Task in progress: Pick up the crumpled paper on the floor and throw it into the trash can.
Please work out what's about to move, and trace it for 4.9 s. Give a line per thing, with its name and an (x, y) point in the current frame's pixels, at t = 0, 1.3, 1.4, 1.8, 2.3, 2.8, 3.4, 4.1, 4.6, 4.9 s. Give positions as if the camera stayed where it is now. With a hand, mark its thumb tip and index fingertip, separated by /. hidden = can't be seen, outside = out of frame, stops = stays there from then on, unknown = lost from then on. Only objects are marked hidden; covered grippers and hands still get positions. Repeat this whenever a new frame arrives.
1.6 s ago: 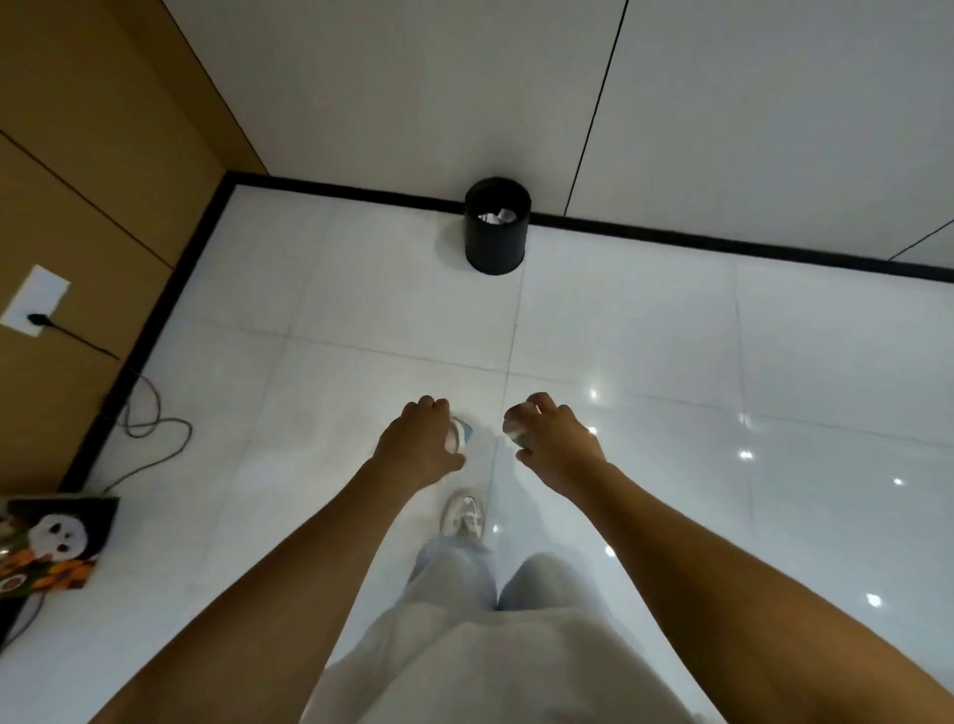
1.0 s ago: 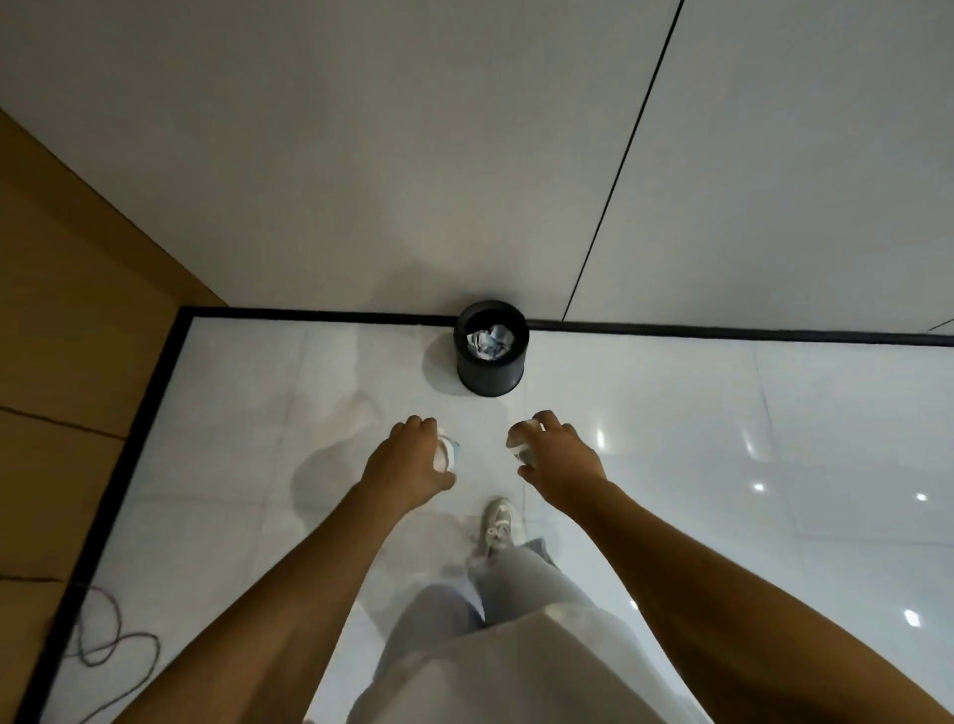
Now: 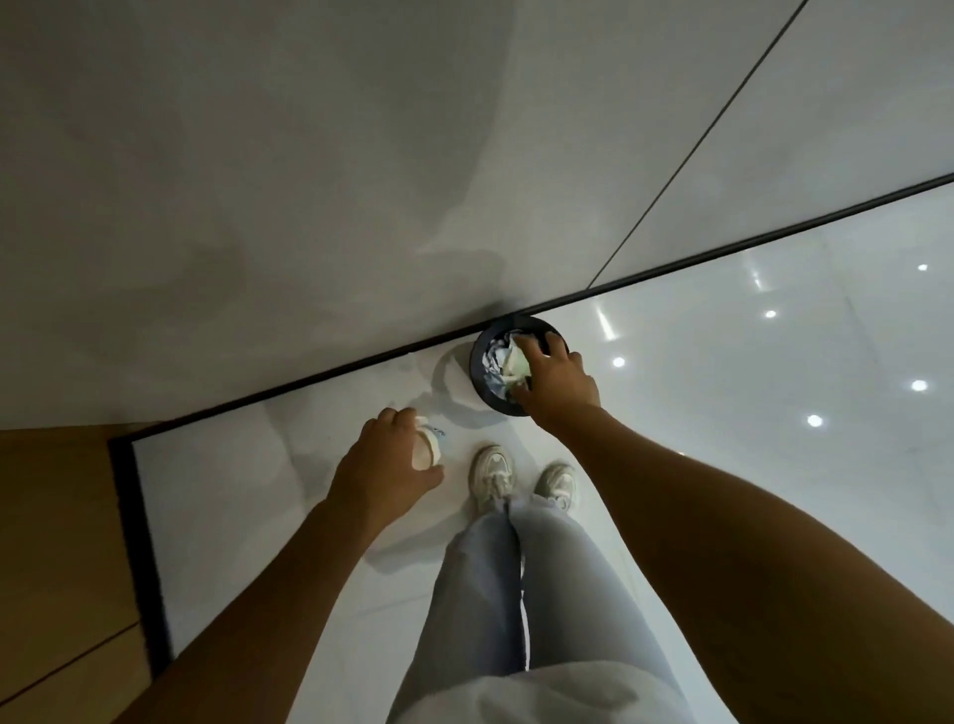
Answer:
left hand: (448, 462)/(414, 405) (730, 508)/(732, 454) (761, 565)/(764, 509) outside outside outside outside unknown
right hand: (517, 385)/(519, 334) (740, 545)/(769, 498) (763, 609)/(800, 563) outside outside outside outside unknown

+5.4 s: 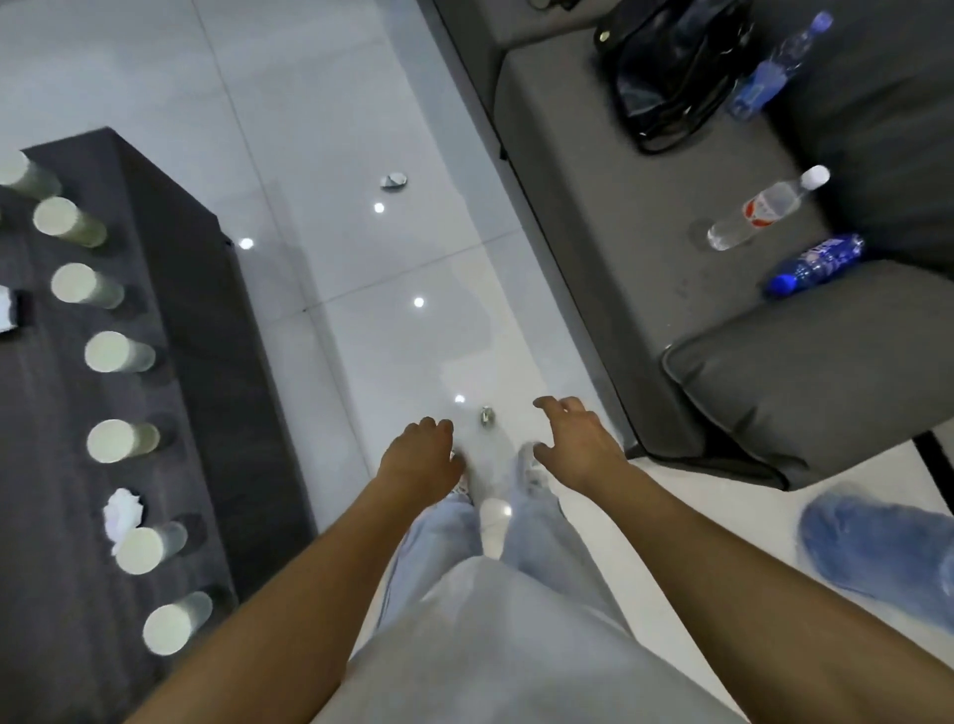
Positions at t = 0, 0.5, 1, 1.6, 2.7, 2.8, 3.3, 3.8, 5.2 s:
crumpled green and white paper: (487, 417) (487, 417) hidden hidden hidden (370, 183) (349, 183) (336, 183) (221, 55)
crushed blue and white paper cup: (394, 182) (394, 182) (394, 182) (394, 182) (394, 182) (394, 182) (394, 182) (394, 182) outside
left hand: (460, 447)/(445, 427) (493, 418)/(484, 411) (491, 422)/(497, 399) (473, 402)/(471, 386) (373, 187)/(365, 178) (367, 174)/(360, 165) (314, 133)/(306, 125) (341, 177)/(333, 171) (221, 40)/(205, 40)
right hand: (538, 440)/(537, 398) (541, 389)/(530, 364) (515, 399)/(510, 380) (496, 392)/(489, 372) (417, 165)/(405, 153) (408, 149)/(398, 139) (359, 99)/(356, 90) (384, 163)/(376, 154) (254, 0)/outside

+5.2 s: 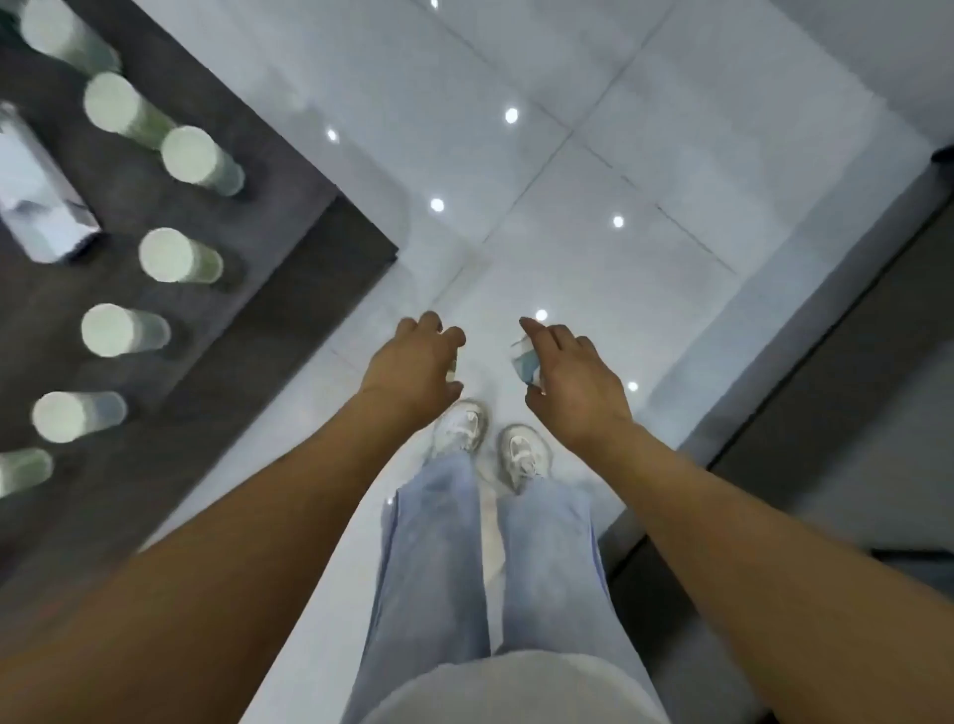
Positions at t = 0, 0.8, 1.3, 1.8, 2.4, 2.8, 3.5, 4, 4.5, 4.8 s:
crumpled green and white paper: (452, 369) outside outside outside outside outside outside outside outside outside
crushed blue and white paper cup: (526, 361) outside outside outside outside outside outside outside outside outside
left hand: (458, 379)/(457, 342) outside outside outside outside outside outside outside outside outside
right hand: (542, 383)/(526, 314) outside outside outside outside outside outside outside outside outside

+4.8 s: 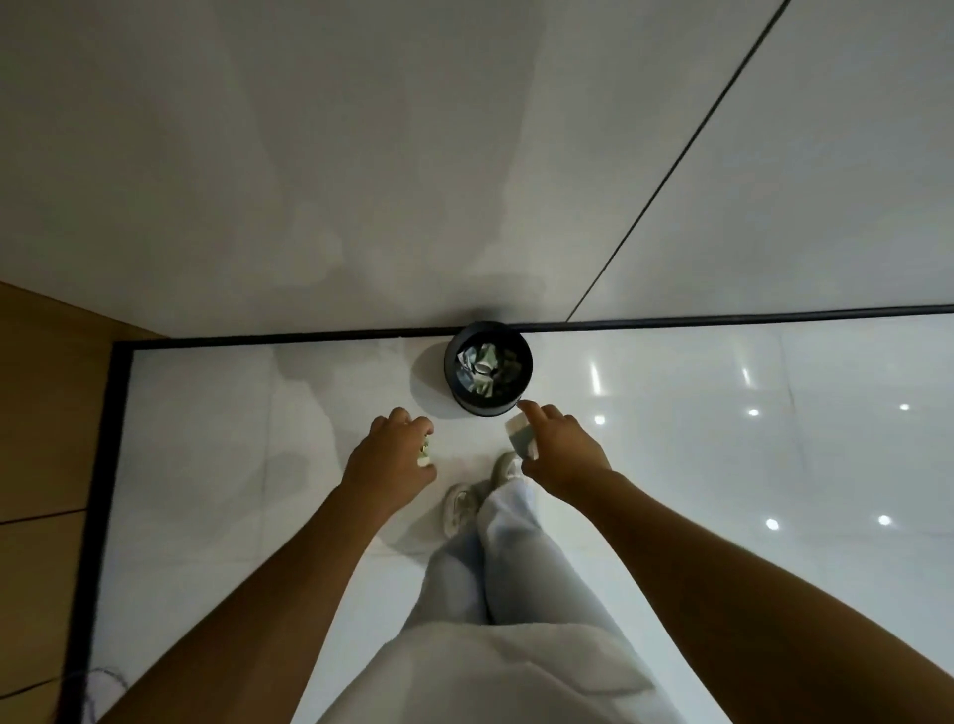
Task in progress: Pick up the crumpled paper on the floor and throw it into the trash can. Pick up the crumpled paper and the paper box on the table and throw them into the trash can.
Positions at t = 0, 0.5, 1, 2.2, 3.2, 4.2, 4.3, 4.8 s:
crumpled green and white paper: (425, 448) (440, 392) (498, 344) hidden hidden hidden hidden hidden
crushed blue and white paper cup: (522, 434) (484, 343) hidden hidden hidden hidden hidden hidden
left hand: (439, 459)/(431, 421) (451, 396)/(447, 370) (505, 368)/(497, 341) outside outside outside outside outside
right hand: (521, 461)/(520, 395) (482, 363)/(490, 319) (529, 382)/(535, 358) outside outside outside outside outside

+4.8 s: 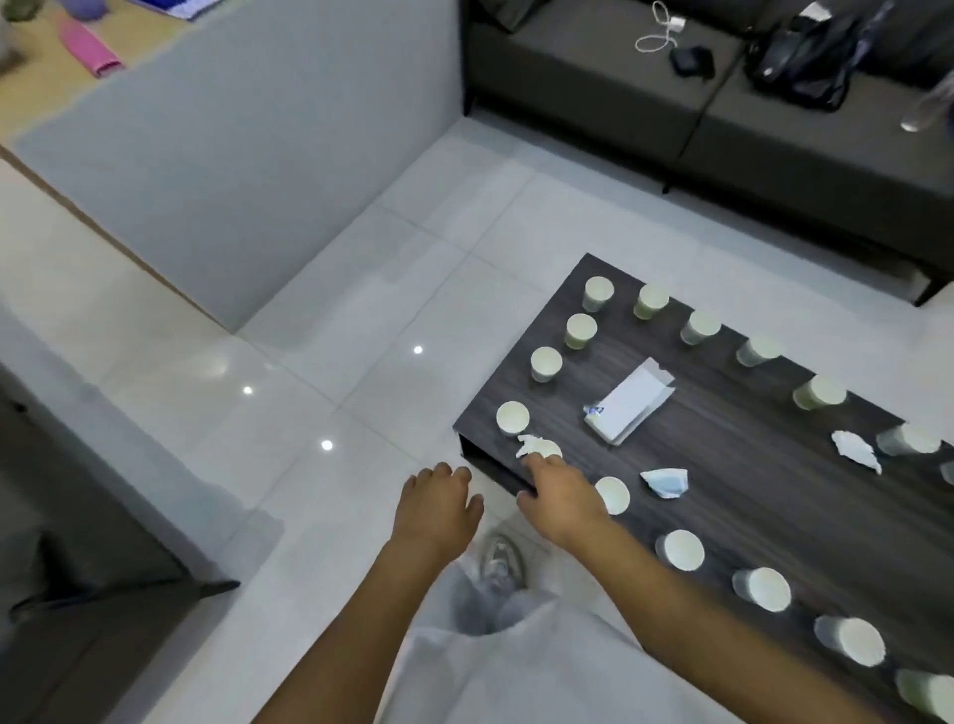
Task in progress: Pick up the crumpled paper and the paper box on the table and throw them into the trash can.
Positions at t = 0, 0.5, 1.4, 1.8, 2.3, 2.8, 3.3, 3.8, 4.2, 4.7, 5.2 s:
crumpled white tissue: (856, 449) (856, 449) (856, 449) (856, 449) (856, 449) (845, 441) (826, 452) (762, 466) (711, 466) (661, 460) (611, 457)
left hand: (479, 489)/(465, 477) (523, 429)/(516, 423) (736, 472)/(717, 464) (734, 453)/(716, 448) (773, 454)/(754, 448) (785, 463)/(772, 457) (742, 469)/(730, 463) (721, 473)/(713, 462) (720, 468)/(713, 430) (664, 453)/(672, 446) (614, 450)/(618, 442)
right hand: (524, 491)/(525, 464) (564, 448)/(575, 428) (799, 500)/(802, 482) (798, 483)/(798, 463) (867, 467)/(875, 457) (856, 448)/(867, 433) (841, 456)/(836, 438) (771, 460)/(767, 449) (720, 459)/(716, 445) (694, 457)/(694, 440) (661, 496)/(651, 460)

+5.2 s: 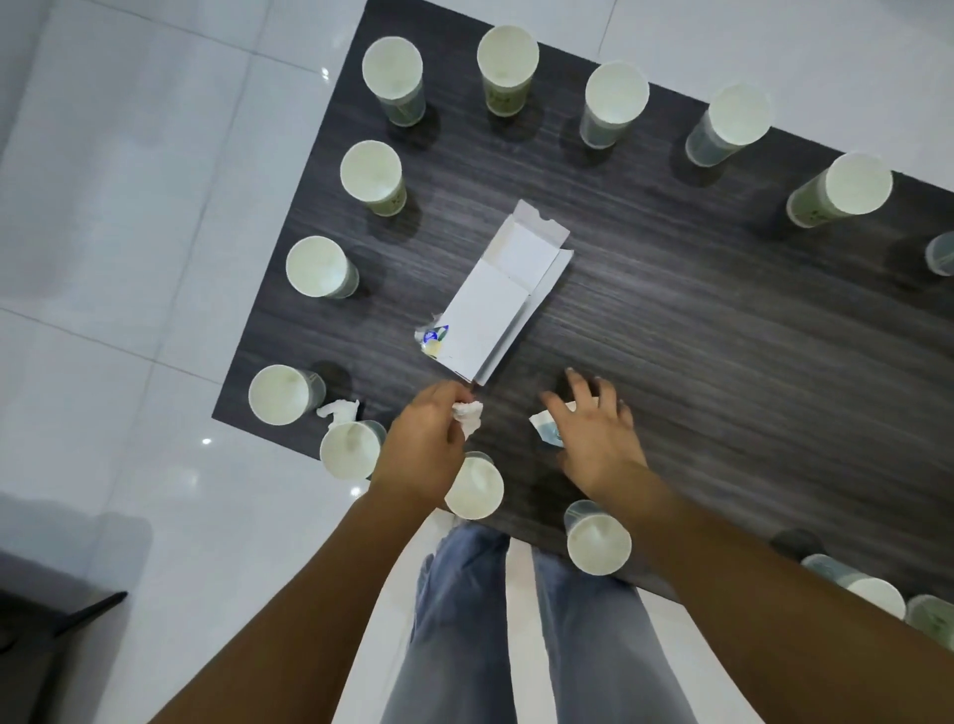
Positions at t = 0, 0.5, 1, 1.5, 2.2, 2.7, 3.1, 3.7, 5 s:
crumpled white tissue: (468, 417) (505, 429) outside hidden hidden outside outside outside hidden
crumpled blue and white paper: (550, 427) (569, 434) outside outside outside outside outside outside hidden
left hand: (457, 420)/(466, 399) (489, 431)/(506, 403) outside/(922, 716) outside outside outside outside outside outside
right hand: (565, 449)/(547, 389) (572, 452)/(572, 405) outside outside outside outside outside outside outside

